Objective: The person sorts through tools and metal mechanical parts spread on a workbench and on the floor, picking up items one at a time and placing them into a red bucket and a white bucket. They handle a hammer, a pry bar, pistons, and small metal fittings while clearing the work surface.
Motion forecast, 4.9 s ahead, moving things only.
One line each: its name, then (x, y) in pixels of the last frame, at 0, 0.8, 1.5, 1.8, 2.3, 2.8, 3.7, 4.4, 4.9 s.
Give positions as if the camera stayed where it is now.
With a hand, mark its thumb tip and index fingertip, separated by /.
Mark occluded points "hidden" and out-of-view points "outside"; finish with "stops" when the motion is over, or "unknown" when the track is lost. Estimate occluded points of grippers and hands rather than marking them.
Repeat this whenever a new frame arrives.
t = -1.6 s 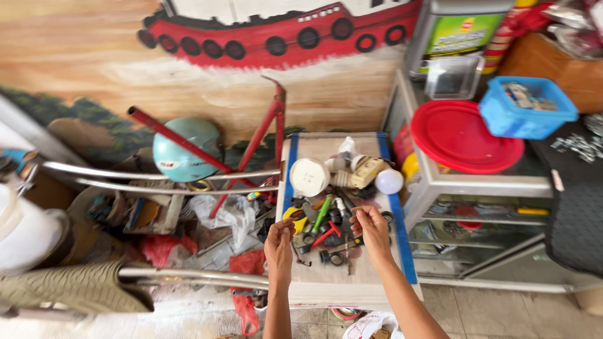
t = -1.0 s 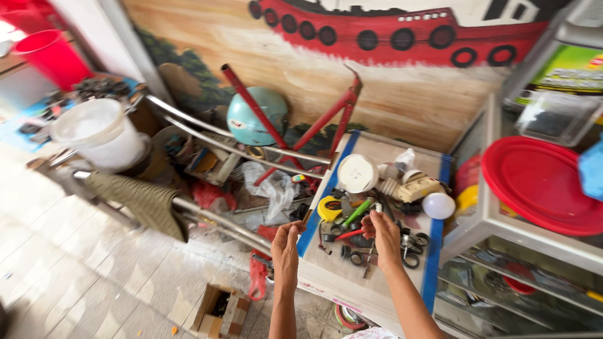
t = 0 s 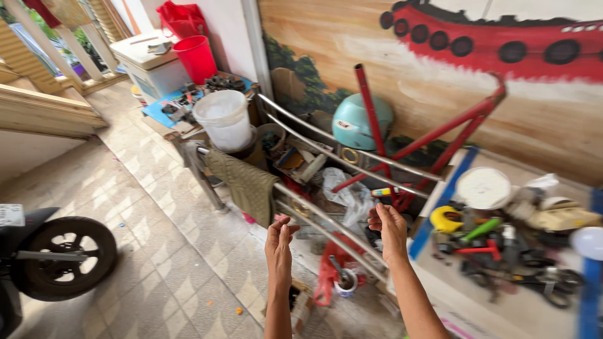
left hand: (284, 225)/(289, 219) (201, 258)/(204, 250) (172, 205)/(177, 201) (156, 197)/(162, 194) (132, 170)/(140, 168) (114, 154)/(122, 152) (150, 120)/(156, 121) (172, 103)/(177, 104) (172, 95)/(177, 96)
right hand: (380, 205)/(374, 212) (293, 220)/(291, 217) (246, 180)/(246, 178) (224, 173)/(223, 171) (199, 152)/(200, 150) (177, 144)/(178, 142) (199, 131)/(200, 130) (211, 118)/(212, 118) (205, 115)/(207, 114)

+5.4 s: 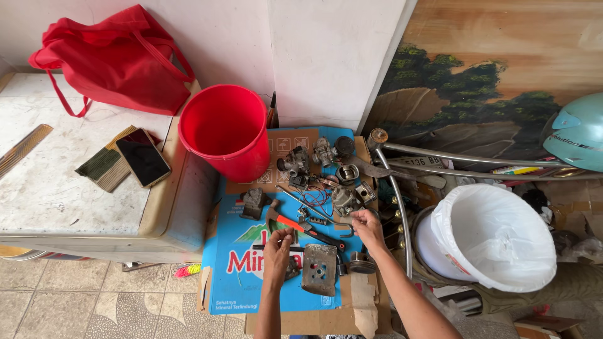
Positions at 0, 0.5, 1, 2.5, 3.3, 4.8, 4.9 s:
dark grey metal carburetor: (346, 200) (343, 197) (343, 196) (344, 198) (344, 200) (466, 234) (463, 238)
left hand: (289, 234)/(292, 230) (296, 224)/(297, 222) (304, 222)/(305, 219) (307, 220)/(309, 217) (305, 229)/(307, 226) (466, 208)/(471, 205) (463, 209)/(468, 206)
right hand: (352, 220)/(352, 216) (351, 200)/(352, 189) (335, 205)/(331, 193) (336, 216)/(351, 194) (340, 217)/(351, 198) (472, 251)/(473, 225) (473, 252)/(470, 227)

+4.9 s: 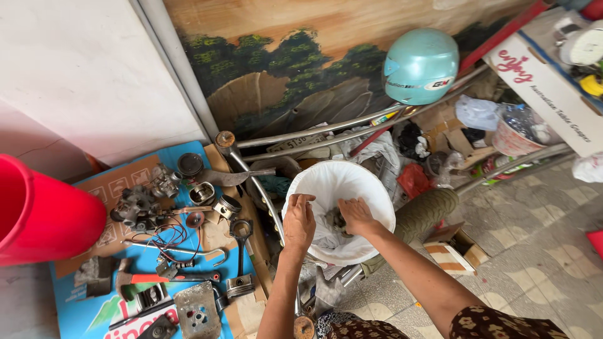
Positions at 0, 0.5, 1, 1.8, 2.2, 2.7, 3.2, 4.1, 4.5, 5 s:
silver metal carburetor: (164, 181) (164, 181) (164, 181) (164, 181) (164, 181) (171, 189) (164, 186) (283, 190) (334, 202) (326, 203)
left hand: (307, 204)/(311, 199) (303, 205)/(306, 199) (275, 217)/(278, 210) (166, 270)/(167, 262) (139, 268)/(141, 261) (132, 254)/(132, 246) (127, 263)/(129, 256) (236, 205)/(238, 198) (284, 203)/(286, 195) (292, 201)/(293, 195)
right hand: (351, 227)/(342, 205) (352, 230)/(339, 207) (327, 195)/(326, 190) (211, 238)/(212, 235) (191, 222)/(198, 215) (186, 204)/(203, 192) (178, 194)/(188, 196) (305, 191)/(308, 198) (352, 200)/(352, 205) (334, 194)/(339, 201)

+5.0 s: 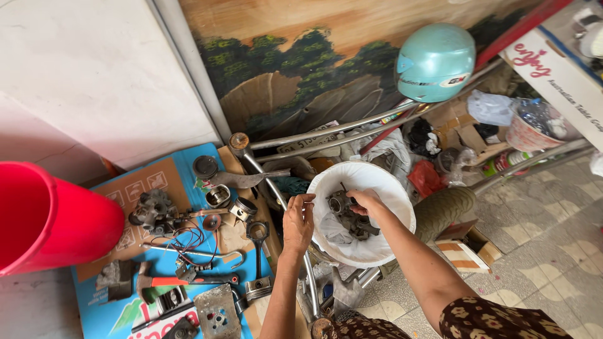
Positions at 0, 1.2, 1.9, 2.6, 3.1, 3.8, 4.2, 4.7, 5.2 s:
curved sickle blade: (244, 181) (244, 181) (241, 182) (249, 187) (256, 181) (321, 161) (323, 168) (315, 173) (309, 169)
left hand: (310, 203)/(312, 196) (277, 226)/(282, 219) (235, 240)/(237, 234) (210, 227)/(211, 222) (216, 221)/(219, 216) (279, 192)/(278, 188) (288, 178)/(286, 175) (292, 178)/(288, 175) (299, 179)/(291, 177)
right hand: (348, 193)/(353, 200) (322, 188)/(330, 193) (272, 184)/(276, 179) (283, 186)/(280, 179) (290, 172)/(292, 169) (344, 146)/(347, 140) (340, 158)/(337, 156) (332, 167)/(322, 166) (328, 172)/(316, 170)

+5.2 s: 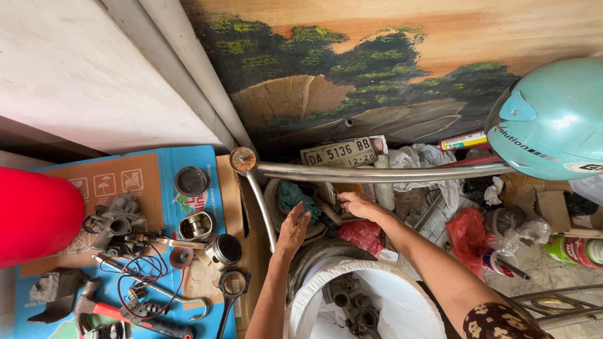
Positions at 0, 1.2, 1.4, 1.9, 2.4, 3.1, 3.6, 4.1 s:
round black metal cap: (191, 182) (191, 182) (191, 182) (191, 182) (200, 178) (190, 199) (239, 278) (330, 318)
left hand: (309, 212)/(301, 202) (191, 268)/(198, 258) (164, 273)/(171, 262) (133, 273)/(141, 264) (123, 268)/(132, 258) (141, 271)/(149, 260) (203, 281)/(211, 268) (279, 302)/(285, 291)
right hand: (349, 204)/(336, 195) (262, 219)/(262, 212) (239, 231)/(238, 224) (205, 224)/(210, 216) (204, 194)/(223, 160) (190, 212)/(212, 180) (235, 286)/(261, 247) (326, 333)/(343, 290)

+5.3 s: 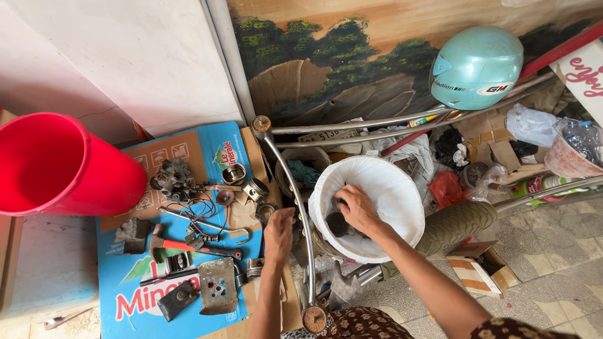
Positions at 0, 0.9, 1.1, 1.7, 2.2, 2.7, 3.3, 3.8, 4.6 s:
silver piston with dark top: (255, 190) (256, 191) (257, 192) (259, 191) (321, 179) (355, 227) (355, 245) stops
left hand: (288, 216)/(291, 211) (260, 213)/(253, 203) (262, 202)/(248, 195) (266, 193)/(244, 192) (320, 189)/(308, 170) (354, 233)/(363, 213) (355, 237)/(359, 222) (352, 211)/(357, 203) (312, 216)/(318, 202)
right hand: (339, 204)/(337, 198) (315, 203)/(318, 184) (319, 203)/(326, 184) (324, 203)/(334, 187) (356, 196)/(361, 187) (391, 205)/(399, 189) (384, 211)/(390, 194) (380, 210)/(383, 195) (372, 203)/(369, 195)

